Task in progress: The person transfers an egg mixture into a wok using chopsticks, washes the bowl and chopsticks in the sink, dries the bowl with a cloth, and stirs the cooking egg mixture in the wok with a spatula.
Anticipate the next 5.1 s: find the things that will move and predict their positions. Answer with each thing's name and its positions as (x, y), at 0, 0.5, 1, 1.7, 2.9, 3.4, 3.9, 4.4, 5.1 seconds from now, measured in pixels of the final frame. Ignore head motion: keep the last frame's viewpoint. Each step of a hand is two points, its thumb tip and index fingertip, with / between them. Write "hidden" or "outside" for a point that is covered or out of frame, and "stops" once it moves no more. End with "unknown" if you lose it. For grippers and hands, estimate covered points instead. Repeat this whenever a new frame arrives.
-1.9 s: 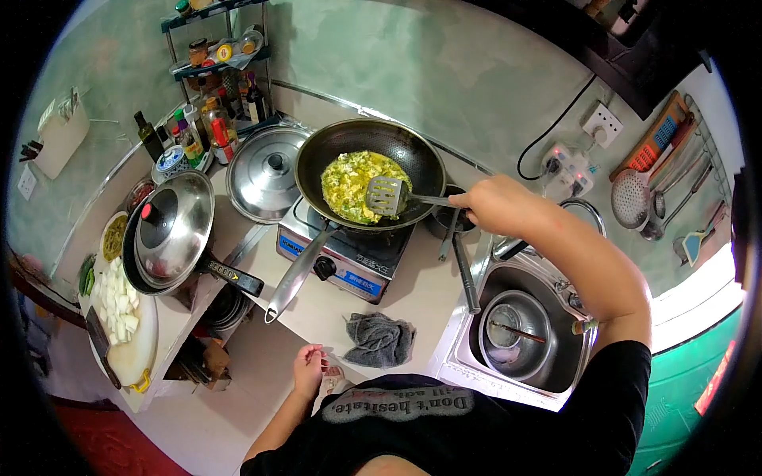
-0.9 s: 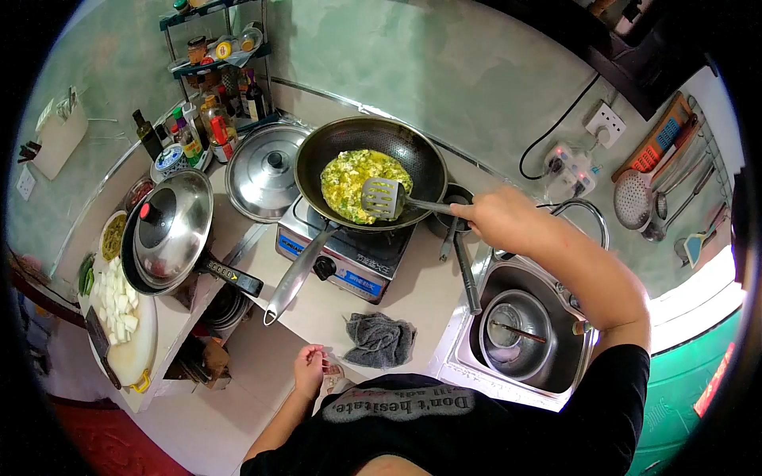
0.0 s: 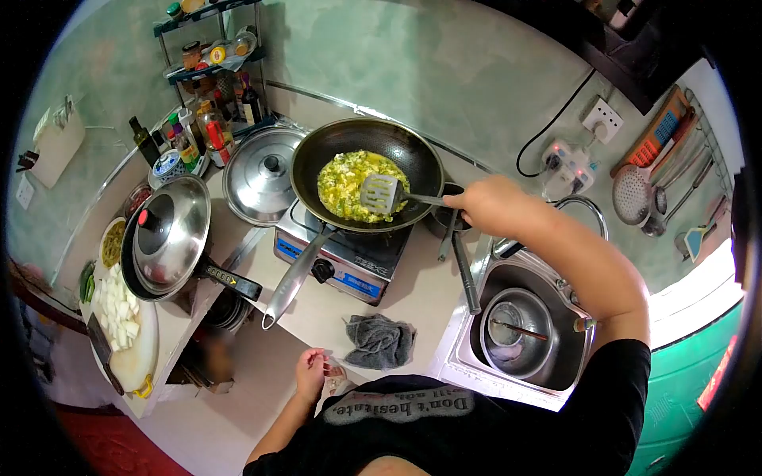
slotted metal spatula: (412, 198) (411, 210) (410, 206) (378, 175) (423, 185) (418, 176) (414, 185) (484, 213) (452, 215)
right hand: (470, 215)/(452, 203) (468, 225)/(452, 212) (470, 226)/(453, 211) (415, 189)/(405, 185) (458, 200)/(449, 193) (450, 203)/(441, 193) (441, 207)/(435, 197) (497, 252)/(504, 234) (441, 244)/(463, 224)

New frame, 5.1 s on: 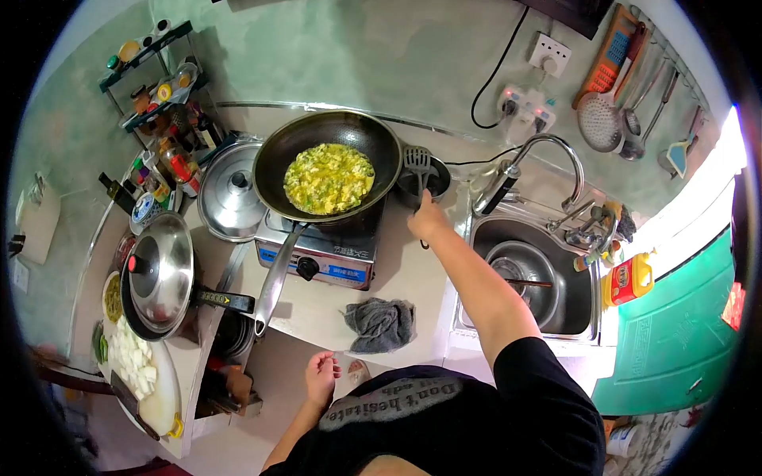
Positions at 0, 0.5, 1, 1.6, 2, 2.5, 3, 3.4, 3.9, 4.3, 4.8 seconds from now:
pair of dark brown chopsticks: (527, 283) (527, 283) (527, 283) (527, 283) (513, 282) (520, 298) (533, 294) (539, 298) (546, 315) (547, 306) (540, 289)
yellow scouring pad: hidden hidden (613, 213) (613, 213) (613, 213) (613, 213) (613, 213) (614, 210) (546, 295) (534, 286) (544, 287)
chrome tap handle: hidden hidden (588, 239) (598, 241) (604, 235) stops
left hand: (329, 359)/(332, 355) (355, 351)/(357, 349) (479, 324)/(479, 332) (517, 301)/(518, 302) (518, 279)/(518, 285) (514, 286)/(514, 285) (534, 290)/(533, 288) (540, 291)/(539, 289) (547, 296)/(547, 295) (551, 299)/(547, 297) (539, 296)/(536, 289)
right hand: (414, 214)/(432, 190) (512, 239)/(508, 245) (551, 311)/(549, 308) (601, 247)/(599, 245) (617, 248)/(615, 243) (621, 230)/(629, 209) (598, 266)/(594, 265) (619, 214)/(623, 207) (556, 293)/(553, 291) (542, 276)/(540, 274) (555, 279)/(553, 276)

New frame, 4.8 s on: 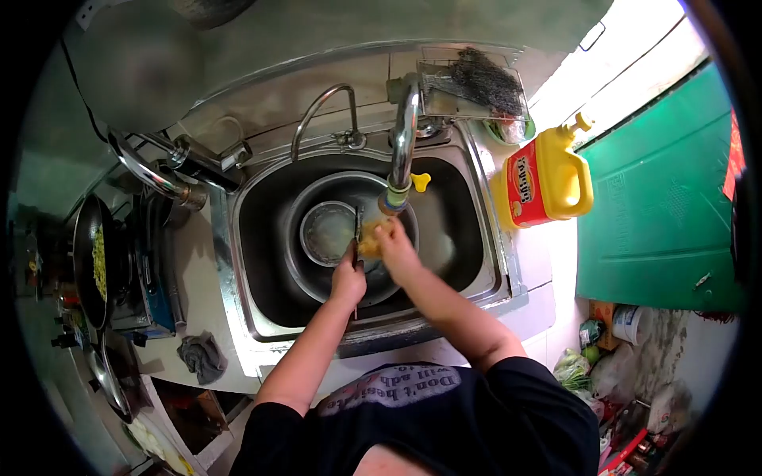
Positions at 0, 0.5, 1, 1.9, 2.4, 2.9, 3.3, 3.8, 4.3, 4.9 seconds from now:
pair of dark brown chopsticks: (356, 252) (360, 259) (354, 261) (347, 277) (361, 256) (363, 266) (367, 265) (373, 269) (363, 279) (275, 343)
yellow scouring pad: (373, 238) (367, 236) (395, 212) (382, 219) (380, 241) (388, 222) (378, 262) stops
left hand: (358, 263)/(355, 250) (363, 272)/(358, 252) (352, 290)/(346, 267) (351, 294)/(354, 291) (359, 274)/(356, 251) (350, 309)/(351, 275) (359, 282)/(359, 261) (366, 288)/(376, 290) (347, 311)/(351, 323) (264, 349)/(277, 354)
right hand: (379, 227)/(383, 215) (363, 231)/(366, 223) (392, 191)/(403, 181) (378, 199)/(377, 199) (386, 218)/(384, 216) (389, 198)/(386, 200) (381, 211)/(374, 213) (392, 192)/(389, 196) (400, 198)/(398, 194) (293, 342)/(282, 333)

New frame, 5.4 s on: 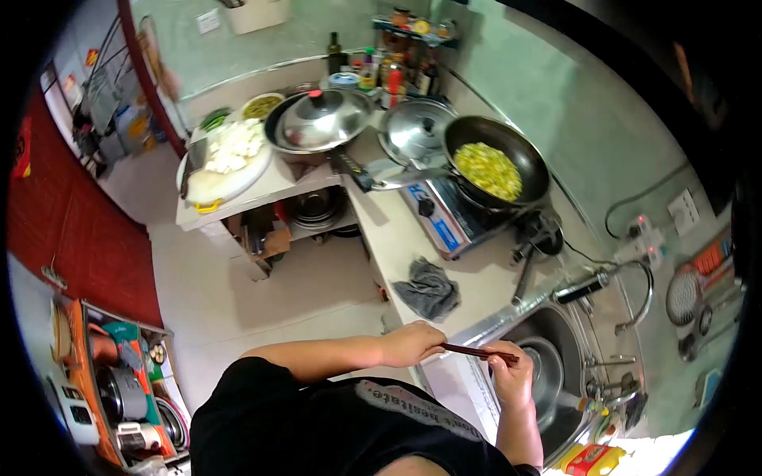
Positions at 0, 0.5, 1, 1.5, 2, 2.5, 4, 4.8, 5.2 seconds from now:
pair of dark brown chopsticks: (474, 352) (265, 119) outside hidden hidden hidden hidden hidden hidden
small steel bowl: (531, 363) (531, 363) (531, 363) (531, 363) (531, 363) (531, 363) (521, 380) (538, 386) (543, 396)
yellow scouring pad: (513, 407) (513, 407) (513, 407) (513, 407) (513, 407) (512, 406) hidden (503, 375) (491, 362)
left hand: (441, 352)/(439, 347) (207, 301)/(207, 294) (212, 342)/(202, 339) (207, 310)/(200, 308) (219, 287)/(220, 283) (398, 350)/(406, 348) (508, 368)/(507, 364) (521, 383)/(524, 379) (525, 393)/(527, 390)
right hand: (489, 355)/(490, 344) (264, 121)/(267, 122) outside outside (253, 208)/(252, 211) (513, 418)/(514, 415) (510, 387)/(509, 381) (539, 395)/(542, 389) (530, 382)/(534, 375)

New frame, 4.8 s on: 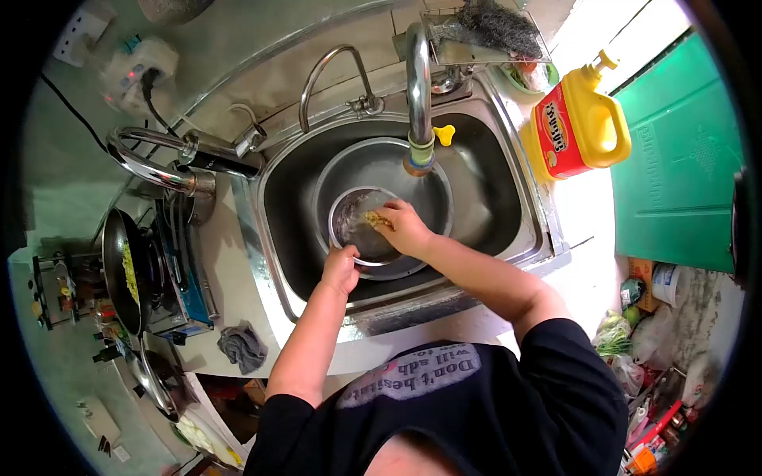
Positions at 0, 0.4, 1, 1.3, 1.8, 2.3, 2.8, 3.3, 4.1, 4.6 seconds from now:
small steel bowl: (367, 226) (381, 228) (378, 217) (376, 228) (373, 223) (384, 220) (372, 192) (408, 205) (393, 204) (387, 194)
yellow scouring pad: (374, 219) (356, 235) (372, 223) (380, 218) (375, 193) (391, 180) (425, 202) (419, 177) (399, 229) hidden
left hand: (357, 250)/(357, 236) (368, 256)/(370, 243) (363, 249)/(354, 223) (365, 255)/(351, 227) (362, 254)/(347, 224) (373, 249)/(354, 212) (355, 228)/(338, 195) (393, 237)/(386, 213) (367, 218)/(365, 207) (362, 217)/(356, 203)
right hand: (382, 228)/(376, 217) (358, 237)/(349, 228) (361, 241)/(356, 234) (381, 234)/(371, 225) (377, 219)/(369, 212) (385, 197)/(374, 172) (405, 215)/(411, 195) (394, 187)/(396, 175) (394, 238)/(388, 230) (373, 223)/(370, 223)

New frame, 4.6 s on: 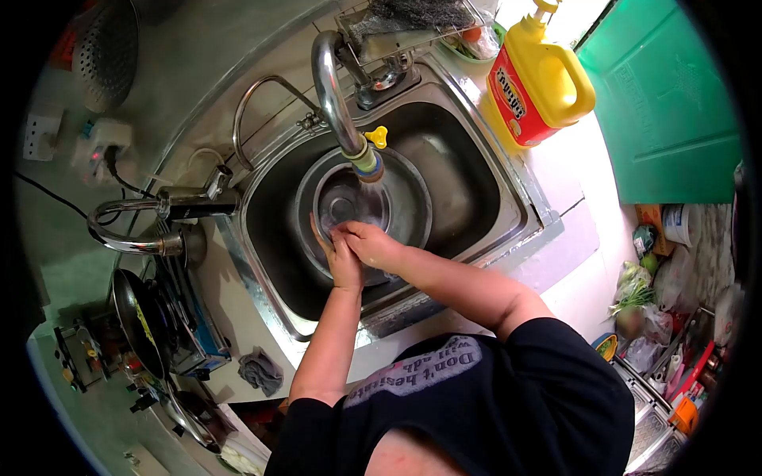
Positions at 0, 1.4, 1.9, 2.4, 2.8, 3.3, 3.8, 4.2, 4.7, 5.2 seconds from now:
small steel bowl: (351, 205) (368, 211) (362, 205) (351, 196) (374, 198) (376, 186) (376, 207) (385, 185) (368, 203) (368, 185)
left hand: (335, 230)/(329, 218) (344, 212)/(353, 220) (321, 216)/(336, 207) (370, 216)/(368, 213) (364, 224)/(354, 199) (350, 212)/(335, 191) (347, 220)/(347, 191) (369, 186)/(368, 168) (384, 210)/(379, 180) (367, 228)/(361, 206)
right hand: (345, 236)/(343, 235) (355, 183)/(355, 178) (394, 174)/(389, 170) (394, 185)/(391, 180) (403, 196)/(401, 184) (406, 194)/(402, 182) (393, 200)/(392, 182) (407, 181)/(394, 165) (399, 202)/(401, 196) (397, 191)/(395, 189)

